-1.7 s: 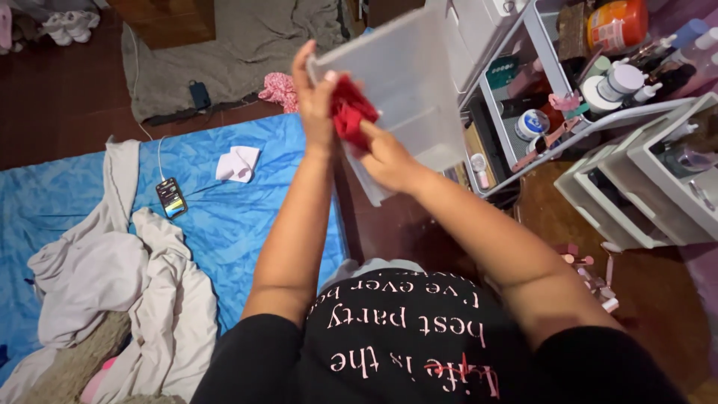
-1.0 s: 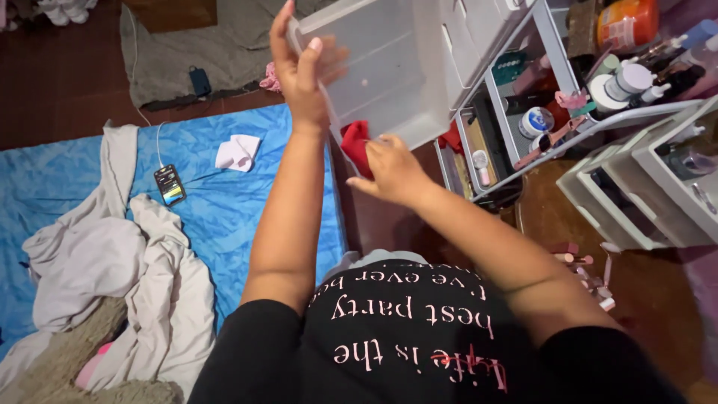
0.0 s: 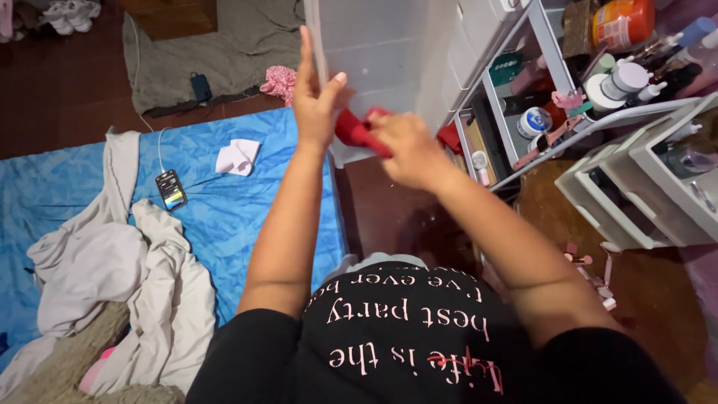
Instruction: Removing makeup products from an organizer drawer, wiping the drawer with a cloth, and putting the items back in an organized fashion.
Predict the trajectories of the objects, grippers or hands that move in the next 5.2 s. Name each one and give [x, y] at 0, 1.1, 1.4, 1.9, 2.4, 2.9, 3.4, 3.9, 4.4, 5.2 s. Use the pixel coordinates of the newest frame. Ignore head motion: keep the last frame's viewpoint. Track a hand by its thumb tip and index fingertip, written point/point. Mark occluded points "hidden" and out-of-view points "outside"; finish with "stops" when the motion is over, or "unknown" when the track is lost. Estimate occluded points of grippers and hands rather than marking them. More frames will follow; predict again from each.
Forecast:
clear plastic drawer: [376, 70] [404, 96] [363, 70] [394, 77] [374, 76] [363, 77] [469, 99] [590, 109] [715, 207] outside
red cloth: [359, 131] [443, 110] [418, 126] [428, 113] [469, 107] [417, 119] [483, 120] [623, 169] outside outside
left hand: [343, 80]/[303, 27] [365, 104]/[338, 51] [332, 83]/[294, 35] [366, 84]/[333, 19] [351, 82]/[319, 25] [328, 89]/[330, 80] [420, 97]/[437, 104] [538, 103]/[541, 94] [664, 190]/[659, 168] outside
right hand: [377, 154]/[371, 129] [472, 91]/[444, 81] [439, 99]/[420, 91] [405, 143]/[400, 133] [430, 123]/[426, 115] [448, 97]/[429, 84] [571, 102]/[495, 85] [682, 166]/[645, 151] outside outside

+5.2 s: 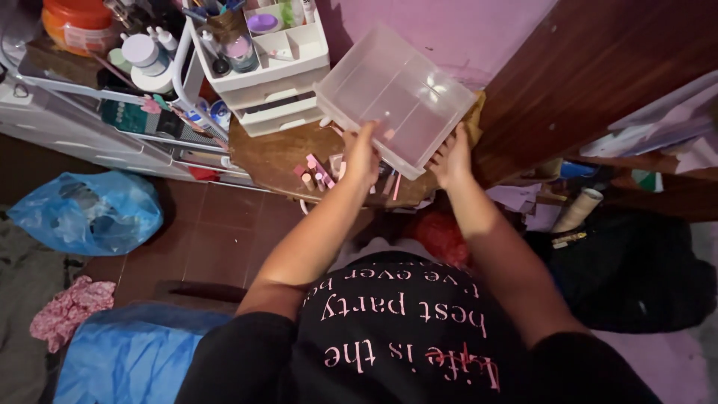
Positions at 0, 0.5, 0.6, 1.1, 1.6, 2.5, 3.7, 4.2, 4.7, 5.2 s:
clear plastic drawer: [395, 99] [354, 99] [343, 117] [292, 151] [297, 147] [291, 141] stops
left hand: [373, 122]/[361, 121] [282, 128]/[271, 129] [270, 140]/[258, 136] [229, 168]/[237, 167] [239, 165]/[251, 169] [248, 169]/[246, 160] [259, 167]/[248, 150] [252, 161]/[245, 147] [254, 158]/[248, 144] [257, 164]/[248, 144]
right hand: [459, 122]/[437, 127] [419, 94]/[402, 98] [404, 96]/[389, 101] [341, 118]/[325, 127] [343, 125]/[334, 131] [338, 134]/[330, 125] [339, 135]/[335, 123] [339, 132]/[335, 121] [342, 132]/[339, 119] [340, 138]/[338, 121]

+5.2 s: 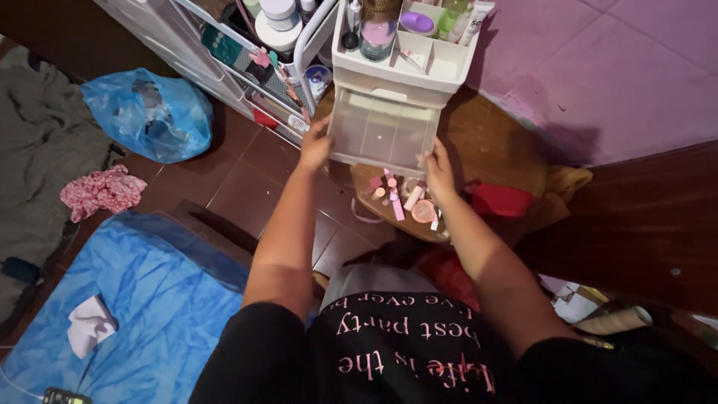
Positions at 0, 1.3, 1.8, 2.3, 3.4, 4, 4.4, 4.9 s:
clear plastic drawer: [381, 131] [335, 143] stops
left hand: [333, 136]/[333, 113] [397, 222]/[410, 209] [393, 233]/[391, 225] [395, 230]/[390, 218] [407, 222]/[407, 218] [399, 223]/[394, 202] [404, 223]/[394, 187] [413, 232]/[412, 199]
right hand: [426, 152]/[431, 134] [430, 215]/[427, 203] [408, 232]/[409, 221] [388, 247]/[398, 226] [408, 229]/[405, 211] [405, 231]/[403, 210] [406, 231]/[407, 214] [419, 229]/[421, 213]

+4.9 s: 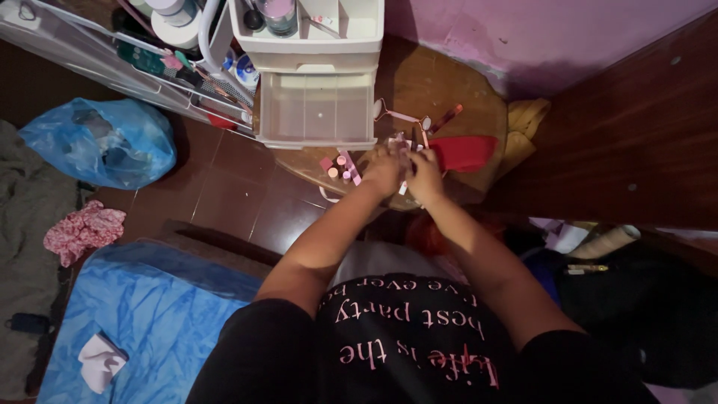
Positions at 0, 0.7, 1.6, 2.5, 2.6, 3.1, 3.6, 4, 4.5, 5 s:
beige powder compact: hidden [356, 114] [327, 81] [351, 89] stops
square pink compact: [393, 146] [393, 146] [393, 146] [393, 146] [393, 146] [393, 146] hidden hidden hidden [384, 118]
left hand: [404, 173]/[396, 142] [360, 136]/[350, 92] [316, 93]/[320, 70] [355, 124]/[370, 112] [379, 145]/[396, 133] [393, 170]/[388, 142] [402, 165]/[399, 129] [402, 154]/[393, 137] [407, 153]/[402, 132] [376, 115]/[362, 102]
right hand: [410, 170]/[407, 154] [371, 118]/[371, 107] [330, 93]/[333, 84] [402, 104]/[398, 91] [414, 122]/[411, 109] [398, 164]/[399, 159] [403, 167]/[403, 155] [408, 165]/[402, 151] [399, 170]/[405, 161] [413, 139]/[413, 129]

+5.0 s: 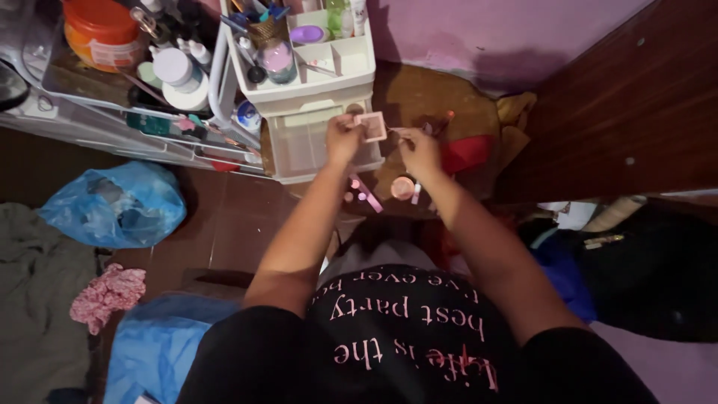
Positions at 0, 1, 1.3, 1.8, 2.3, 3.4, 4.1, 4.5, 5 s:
square pink compact: [371, 126] [371, 106] [354, 118] stops
round pink blush: [403, 187] [403, 187] [403, 187] [403, 187] hidden [395, 150] [365, 139] [369, 136] [354, 149]
left hand: [364, 125]/[350, 116] [366, 122]/[366, 117] [360, 128]/[362, 116] [388, 152]/[399, 143] [400, 194]/[397, 167] [388, 156]/[372, 137] [363, 141]/[353, 139] [362, 137]/[358, 132] [359, 140]/[359, 128]
right hand: [401, 140]/[399, 130] [378, 134]/[383, 113] [392, 125]/[389, 109] [417, 146]/[415, 136] [419, 191]/[416, 168] [398, 148]/[396, 141] [377, 155]/[371, 142] [375, 150]/[374, 142] [397, 148]/[385, 130]

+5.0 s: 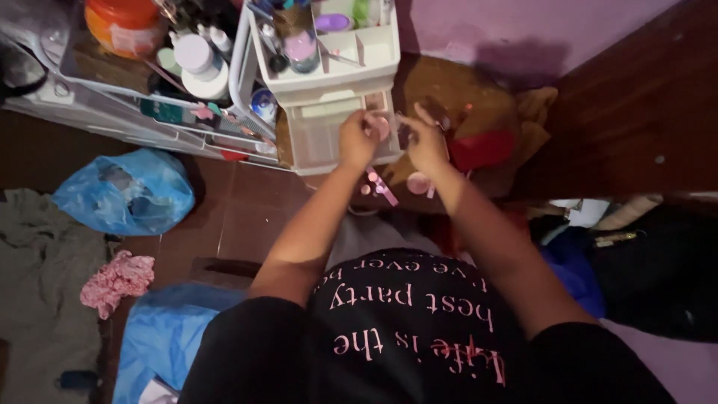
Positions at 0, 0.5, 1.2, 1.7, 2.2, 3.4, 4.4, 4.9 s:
round pink blush: [417, 183] [421, 182] [427, 181] [397, 148] [352, 143] [370, 144] [385, 189] [385, 189]
pink lip gloss tube: [386, 192] [386, 192] [386, 192] [386, 192] [386, 192] [386, 192] [386, 192] [384, 237]
left hand: [375, 128]/[375, 115] [414, 187]/[415, 169] [430, 194]/[422, 169] [407, 163]/[388, 132] [356, 156]/[348, 128] [366, 146]/[360, 130] [414, 237]/[410, 220] [401, 250]/[397, 241]
right hand: [412, 137]/[401, 118] [431, 178]/[429, 166] [439, 170]/[438, 162] [424, 146]/[414, 133] [380, 151]/[376, 138] [401, 157]/[394, 139] [416, 222]/[412, 213] [410, 238]/[406, 229]

